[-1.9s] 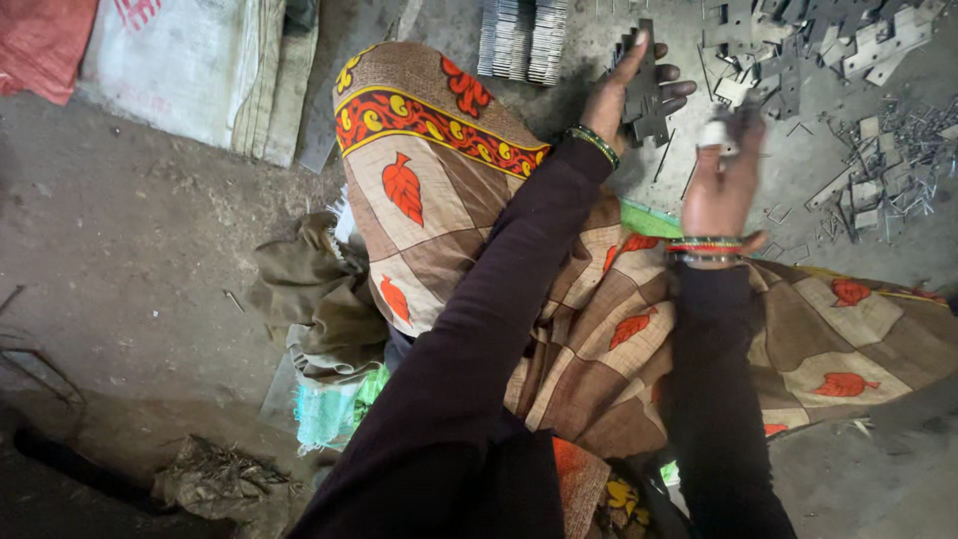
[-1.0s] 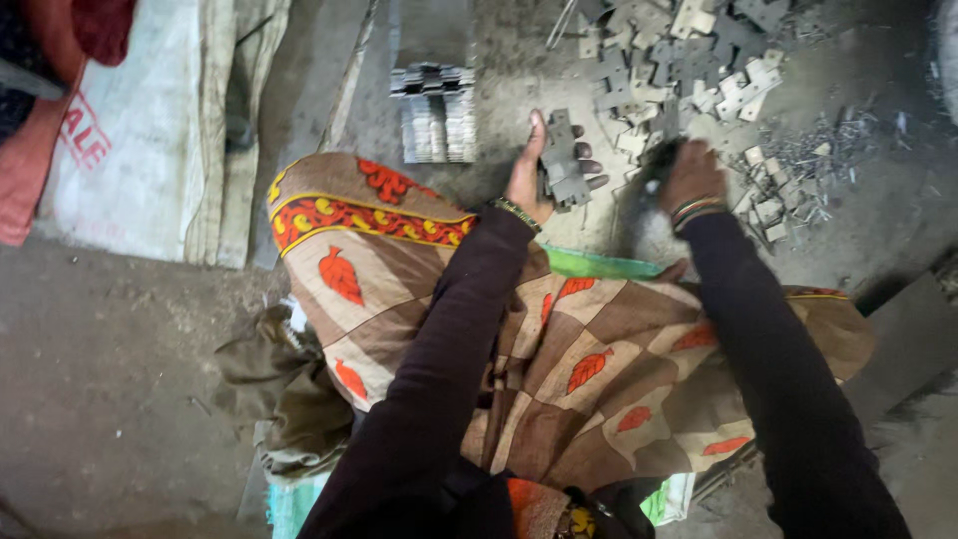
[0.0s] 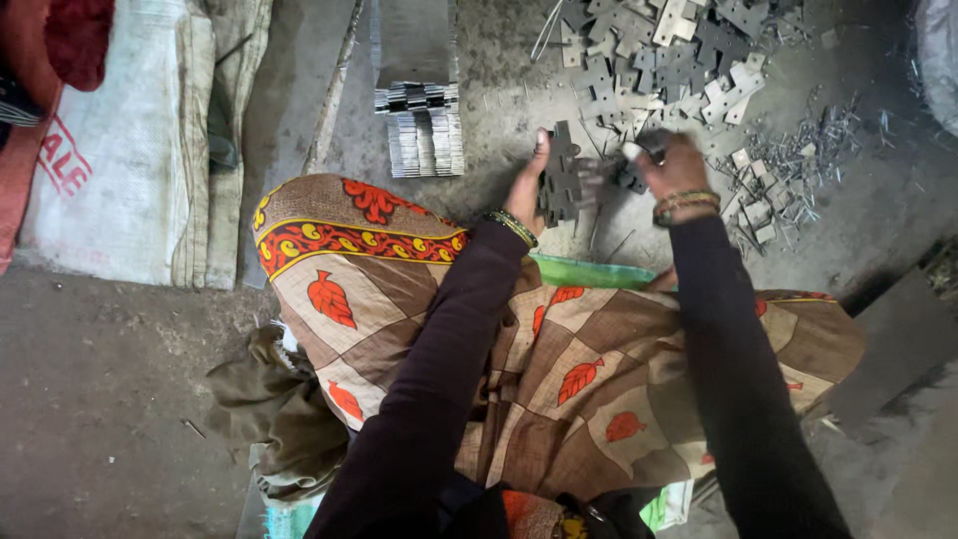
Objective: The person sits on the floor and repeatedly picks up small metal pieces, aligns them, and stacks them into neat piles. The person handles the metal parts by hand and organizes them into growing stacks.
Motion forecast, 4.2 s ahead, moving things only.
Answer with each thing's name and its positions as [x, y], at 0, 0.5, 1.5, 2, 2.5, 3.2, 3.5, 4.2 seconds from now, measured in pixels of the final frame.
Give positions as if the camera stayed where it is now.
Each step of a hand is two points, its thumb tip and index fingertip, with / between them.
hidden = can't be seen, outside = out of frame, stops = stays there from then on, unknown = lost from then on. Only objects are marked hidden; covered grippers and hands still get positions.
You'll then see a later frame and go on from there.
left hand: [539, 137]/[577, 153] [536, 135]/[572, 146] [551, 140]/[567, 145] [548, 138]/[564, 142] [553, 138]/[578, 136] [551, 137]/[571, 135] [553, 133]/[574, 137] [546, 137]/[566, 133]
right hand: [632, 162]/[657, 145] [654, 159]/[676, 140] [661, 200]/[682, 181] [656, 191]/[668, 162] [709, 67]/[722, 41] [673, 146]/[695, 103] [667, 156]/[680, 132] [686, 148]/[697, 120]

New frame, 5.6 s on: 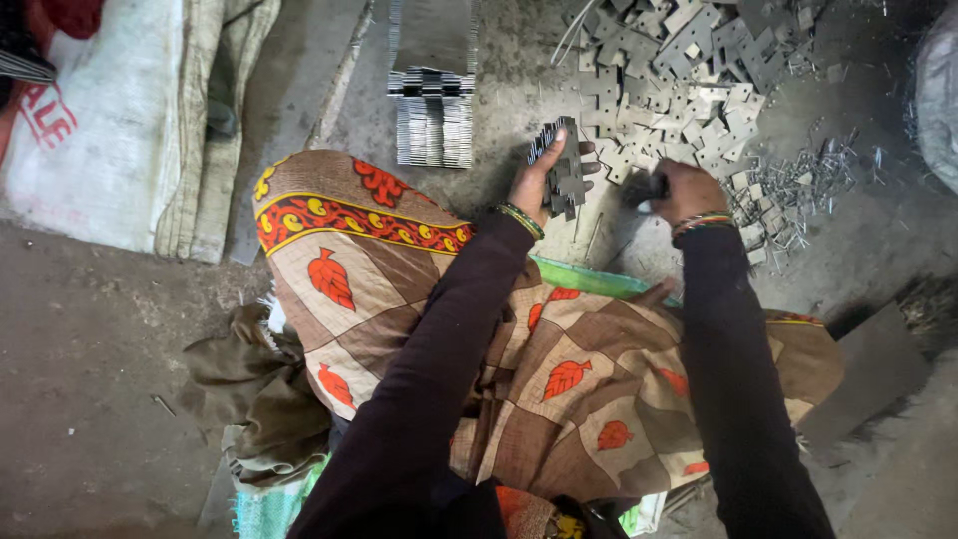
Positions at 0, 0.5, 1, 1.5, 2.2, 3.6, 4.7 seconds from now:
stack of notched metal hinge plates: [560, 166] [555, 151] [569, 163] [548, 144] [554, 141] [568, 173] [565, 157]
left hand: [559, 134]/[577, 130] [554, 129]/[571, 128] [575, 142]/[588, 139] [529, 120]/[570, 121] [545, 119]/[572, 112] [571, 130]/[594, 137] [558, 123]/[590, 125]
right hand: [648, 204]/[656, 174] [619, 148]/[613, 101] [631, 147]/[634, 125] [632, 134]/[638, 106] [629, 149]/[662, 126] [701, 142]/[707, 123] [623, 198]/[652, 182]

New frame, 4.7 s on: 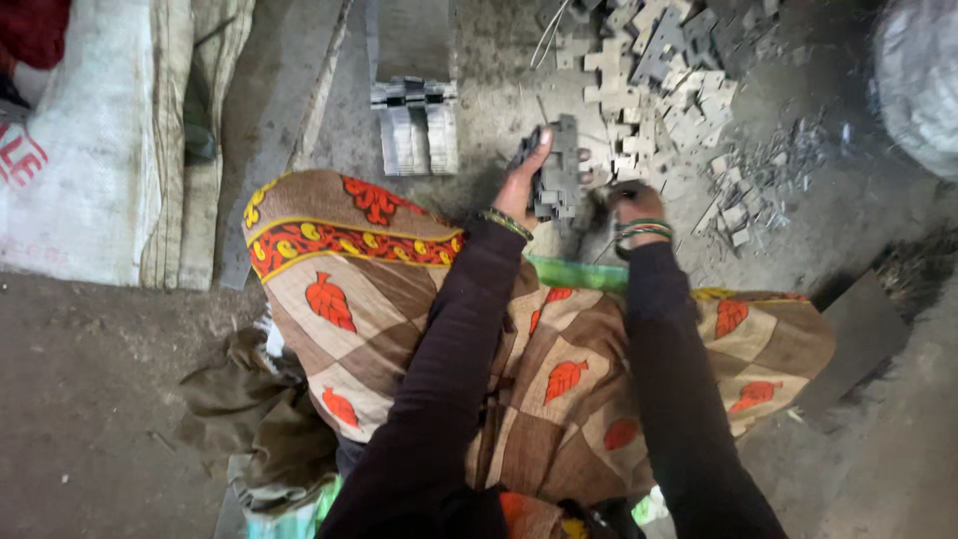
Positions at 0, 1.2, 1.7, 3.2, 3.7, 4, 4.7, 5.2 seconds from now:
stack of notched metal hinge plates: [552, 168] [548, 159] [556, 164] [560, 181] [557, 175] [568, 188] [559, 180] [557, 167]
left hand: [544, 136]/[575, 135] [533, 140]/[567, 135] [534, 140]/[571, 134] [529, 148]/[567, 140] [545, 147]/[576, 144] [562, 158]/[579, 172] [532, 148]/[563, 144] [551, 162]/[556, 149]
right hand: [608, 202]/[634, 184] [635, 150]/[654, 145] [655, 181]/[686, 150] [626, 192]/[631, 147] [676, 151]/[681, 141] [645, 168]/[693, 153] [649, 166]/[652, 134] [666, 137]/[665, 130]

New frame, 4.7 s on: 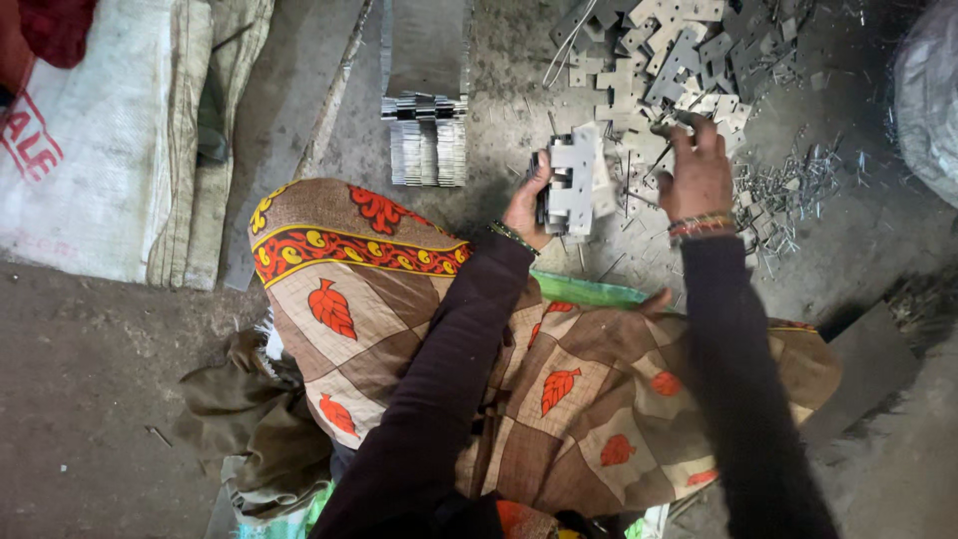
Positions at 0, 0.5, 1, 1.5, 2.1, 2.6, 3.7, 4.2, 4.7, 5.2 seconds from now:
stack of notched metal hinge plates: [567, 184] [565, 171] [580, 171] [574, 166] [560, 161] [560, 158] [531, 176] [521, 170] [531, 160] [560, 179]
left hand: [540, 150]/[572, 148] [559, 165]/[565, 152] [565, 155]/[581, 139] [544, 155]/[571, 145] [526, 158]/[546, 141] [534, 155]/[553, 143] [497, 170]/[524, 154] [484, 160]/[515, 142] [528, 156]/[551, 142] [508, 155]/[563, 150]
right hand: [660, 171]/[663, 139] [677, 144]/[677, 136] [643, 160]/[656, 160] [694, 140]/[763, 103] [708, 127]/[750, 95] [692, 116]/[693, 104] [703, 192]/[714, 198] [636, 178]/[647, 176] [548, 182]/[577, 163] [553, 216]/[589, 159]

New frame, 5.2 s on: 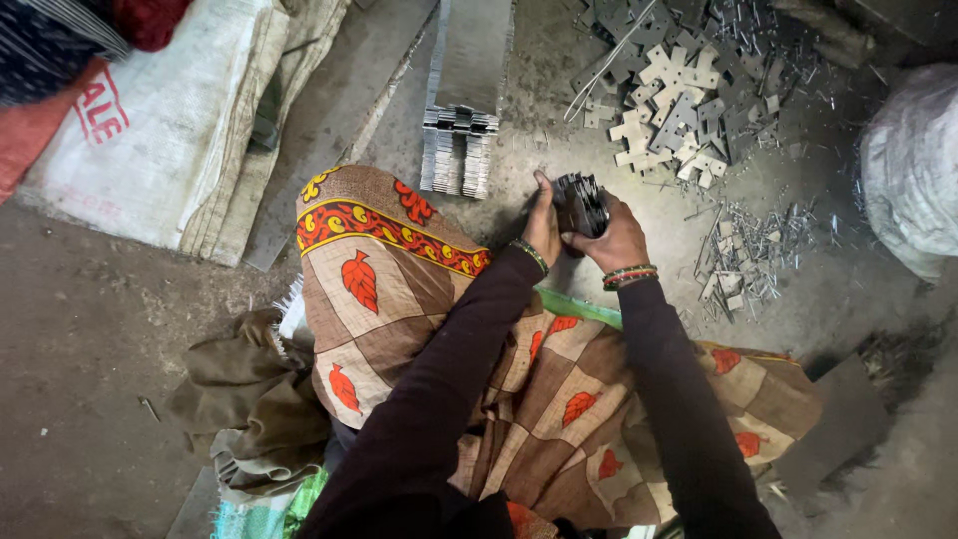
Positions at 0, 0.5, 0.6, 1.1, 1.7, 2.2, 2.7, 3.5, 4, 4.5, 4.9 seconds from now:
stack of notched metal hinge plates: [579, 207] [578, 224] [578, 223] [579, 220] [580, 231] [590, 225] [592, 224] [550, 45] hidden hidden hidden
left hand: [537, 178]/[585, 182] [549, 258]/[532, 169] [545, 257]/[543, 162] [551, 247]/[567, 184] [559, 264]/[587, 184] [561, 256]/[587, 180] [579, 244]/[587, 184] [518, 109]/[516, 7] [473, 61]/outside [484, 46]/outside [581, 167]/[597, 121]
right hand: [569, 239]/[606, 193] [595, 259]/[607, 203] [592, 263]/[606, 205] [581, 263]/[614, 195] [570, 259]/[614, 211] [574, 257]/[627, 212] [579, 249]/[631, 201] [541, 95]/outside unknown

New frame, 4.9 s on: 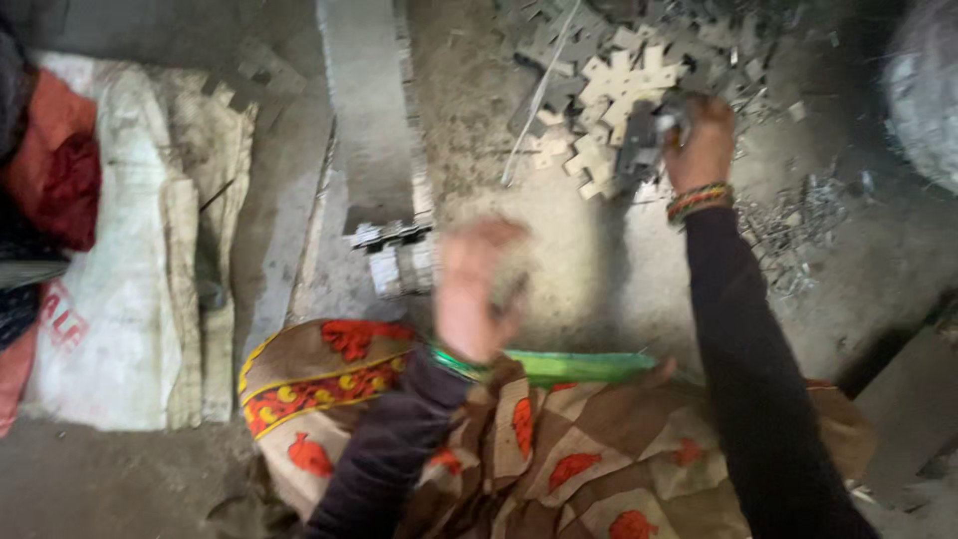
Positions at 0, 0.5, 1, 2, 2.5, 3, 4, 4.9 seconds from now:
small stack of notched metal hinge plates: [509, 284] [522, 242] [521, 226] [540, 214] [526, 263] [534, 271] [505, 249] [497, 231]
left hand: [516, 269]/[514, 227] [539, 236]/[543, 233] [534, 228]/[547, 233] [522, 196]/[540, 214] [491, 244]/[508, 226] [522, 248]/[532, 237] [484, 219]/[520, 220] [494, 214]/[519, 217]
right hand: [671, 128]/[680, 93] [667, 178]/[666, 157] [608, 141]/[615, 86] [623, 236]/[614, 207] [577, 282]/[570, 257] [630, 233]/[636, 221] [565, 168]/[592, 108] [599, 209]/[633, 178]

